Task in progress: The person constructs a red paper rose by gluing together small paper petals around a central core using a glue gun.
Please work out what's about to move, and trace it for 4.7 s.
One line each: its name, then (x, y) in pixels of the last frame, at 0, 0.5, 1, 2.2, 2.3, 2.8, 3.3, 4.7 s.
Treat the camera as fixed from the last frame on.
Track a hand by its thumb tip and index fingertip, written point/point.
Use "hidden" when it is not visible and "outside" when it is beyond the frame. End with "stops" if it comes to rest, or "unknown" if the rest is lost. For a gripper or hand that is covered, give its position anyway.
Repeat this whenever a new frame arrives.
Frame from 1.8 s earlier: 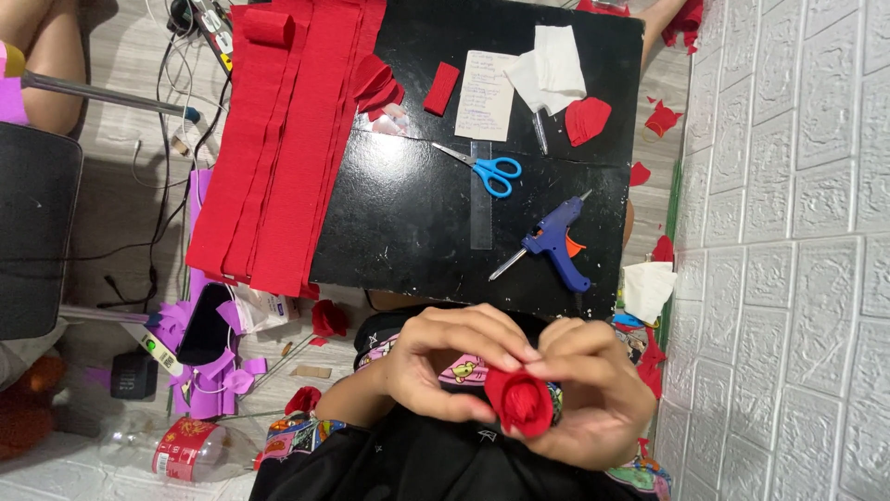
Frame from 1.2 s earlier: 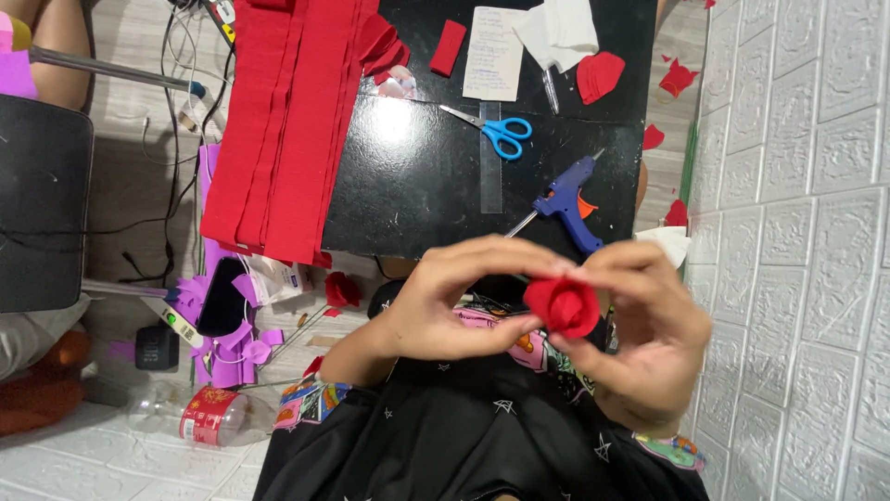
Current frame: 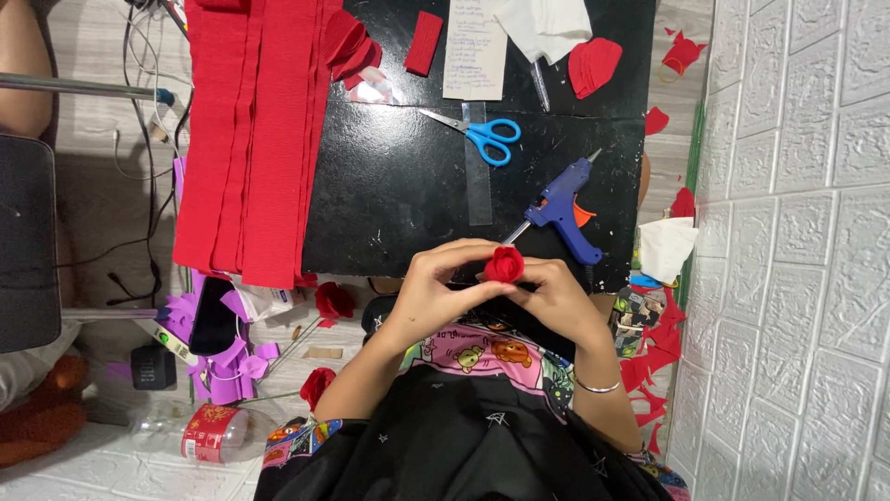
red paper rose on a stem: (505, 264) (504, 239) (509, 245) (539, 329) (541, 333) (585, 294) (504, 270) (535, 253)
left hand: (509, 291)/(505, 252) (517, 286)/(509, 222) (506, 288)/(502, 234) (532, 353)/(531, 294) (531, 355)/(530, 293) (506, 317)/(503, 216) (437, 199)/(440, 183) (427, 192)/(436, 180)
right hand: (490, 286)/(488, 286) (490, 274)/(484, 275) (489, 281)/(480, 274) (524, 345)/(502, 325) (522, 349)/(504, 327) (545, 295)/(524, 283) (500, 280)/(490, 287) (593, 74)/(597, 74)

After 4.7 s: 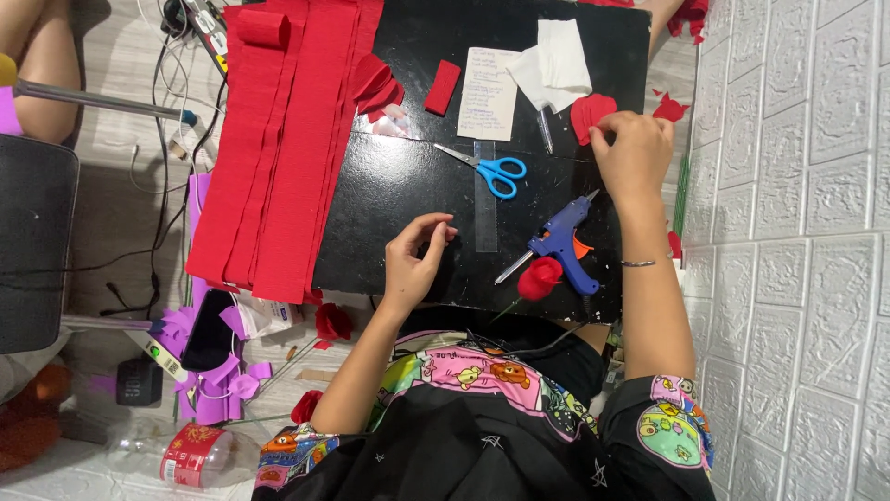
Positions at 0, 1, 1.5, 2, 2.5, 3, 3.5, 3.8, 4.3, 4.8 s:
red paper petal: (597, 111) (589, 117) (591, 120) (597, 125) (595, 139) (501, 273) (527, 343) (529, 343) (500, 313) (439, 284)
left hand: (443, 226)/(452, 215) (443, 229)/(450, 219) (441, 278)/(448, 291) (448, 334)/(462, 319) (450, 346)/(451, 341) (479, 339)/(463, 266) (515, 346)/(512, 338) (511, 343)/(513, 320) (476, 318)/(483, 300) (432, 289)/(433, 273)
right hand: (593, 129)/(597, 130) (608, 127)/(613, 124) (602, 132)/(622, 121) (610, 136)/(621, 129) (595, 149)/(622, 131) (519, 293)/(585, 211) (542, 352)/(553, 334) (545, 342)/(554, 330) (556, 286)/(559, 292) (488, 190)/(492, 166)

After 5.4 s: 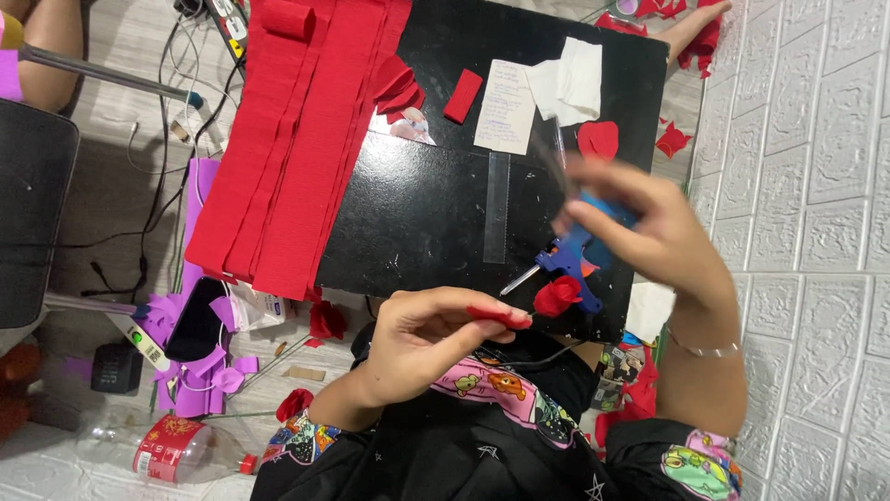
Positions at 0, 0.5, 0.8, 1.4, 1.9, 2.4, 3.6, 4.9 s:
red paper petal: (498, 317) (532, 344) (531, 348) (544, 341) (536, 348) (553, 345) (540, 348) (543, 339)
blue-handled scissors: (581, 199) (608, 401) (616, 381) (615, 369) (614, 359) (630, 374) (615, 340) (614, 358)
left hand: (499, 329)/(509, 314) (527, 354)/(537, 335) (525, 353)/(538, 338) (528, 350)/(534, 328) (531, 342)/(537, 332) (537, 349)/(544, 333) (524, 338)/(527, 336) (527, 334)/(533, 334)
right hand: (574, 217)/(565, 177) (599, 411)/(575, 358) (594, 397)/(560, 308) (591, 368)/(535, 322) (594, 340)/(546, 329) (589, 372)/(568, 287) (565, 352)/(525, 310) (565, 342)/(539, 333)

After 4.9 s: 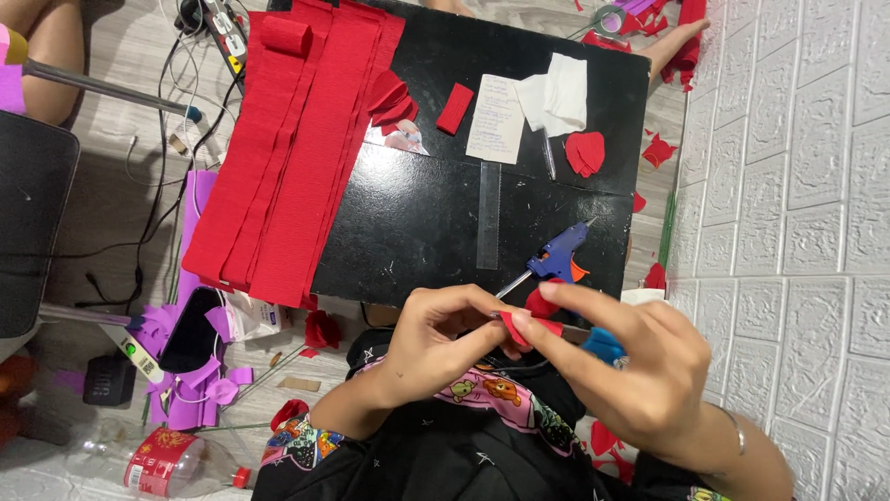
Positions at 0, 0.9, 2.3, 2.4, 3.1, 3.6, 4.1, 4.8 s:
red paper petal: (526, 328) (523, 334) (524, 336) (519, 329) (534, 336) (541, 337) (530, 332) (556, 348)
blue-handled scissors: (591, 341) (597, 331) (608, 329) (607, 334) (612, 335) (623, 365) (611, 355) (619, 351)
left hand: (511, 326)/(518, 326) (515, 330)/(517, 328) (511, 331)/(518, 314) (513, 328)/(513, 321) (517, 335)/(526, 333) (520, 344)/(528, 333) (529, 344)/(532, 336) (520, 343)/(525, 330)
right hand: (546, 329)/(521, 320) (542, 331)/(524, 319) (555, 334)/(534, 313) (561, 333)/(539, 321) (563, 333)/(540, 317) (579, 365)/(610, 313) (577, 344)/(570, 338) (545, 353)/(551, 334)

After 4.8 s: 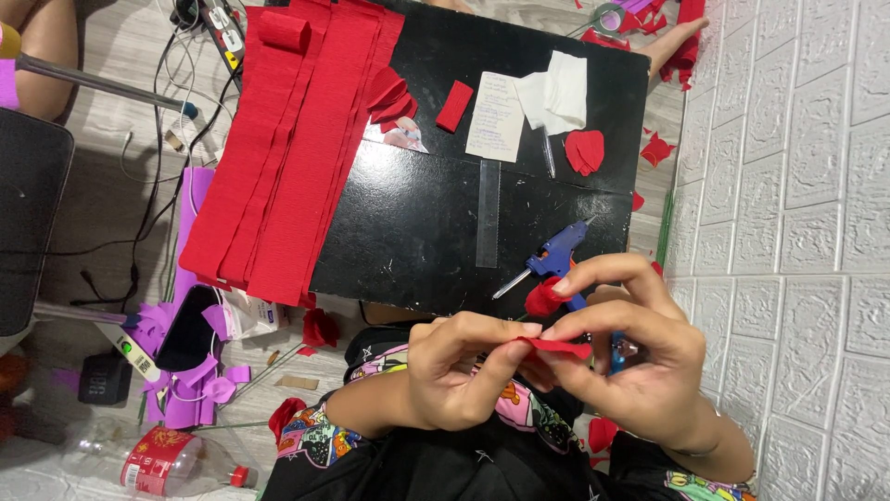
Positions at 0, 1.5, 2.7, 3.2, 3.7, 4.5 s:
red paper petal: (556, 348) (546, 340) (535, 313) (543, 341) (550, 324) (526, 318)
blue-handled scissors: (620, 351) (625, 339) (583, 370) (615, 331) (614, 328) (613, 322)
left hand: (520, 343)/(526, 330) (521, 331)/(530, 321) (507, 308)/(514, 294) (514, 324)/(522, 315) (519, 316)/(531, 306) (515, 312)/(518, 295)
right hand: (545, 353)/(552, 334) (580, 345)/(555, 321) (563, 374)/(575, 314) (567, 336)/(529, 314) (575, 307)/(550, 315) (554, 331)/(540, 297)

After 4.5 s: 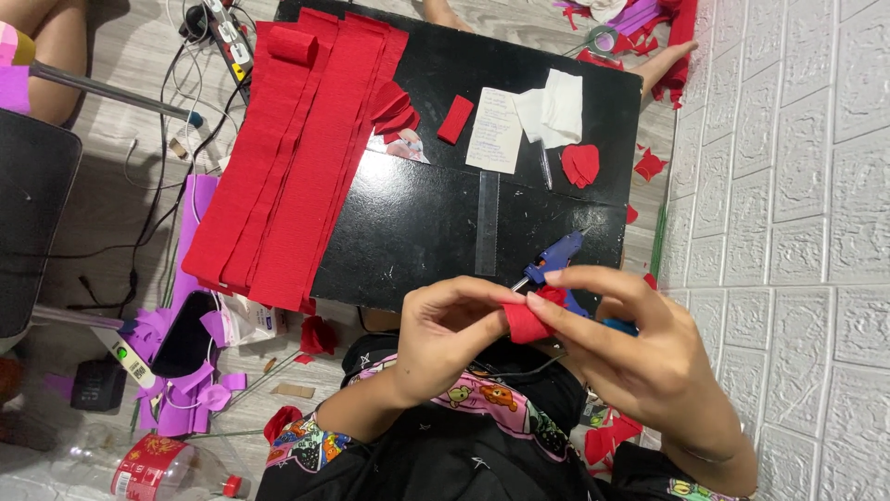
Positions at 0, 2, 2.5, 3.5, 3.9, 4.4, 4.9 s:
red paper petal: (526, 321) (518, 292) (522, 316) (536, 363) (541, 344) (533, 327) (510, 321)
blue-handled scissors: (609, 324) (713, 383) (606, 341) (607, 349) (603, 363) (644, 374) (619, 393)
left hand: (515, 316)/(518, 300) (506, 300)/(507, 297) (510, 318)/(510, 314) (515, 344)/(526, 337) (516, 339)/(523, 335) (505, 316)/(512, 313) (492, 314)/(499, 307)
right hand: (553, 333)/(540, 301) (706, 358)/(673, 358) (552, 335)/(542, 316) (558, 352)/(527, 335) (548, 348)/(545, 358) (573, 386)/(571, 391) (578, 380)/(592, 364)

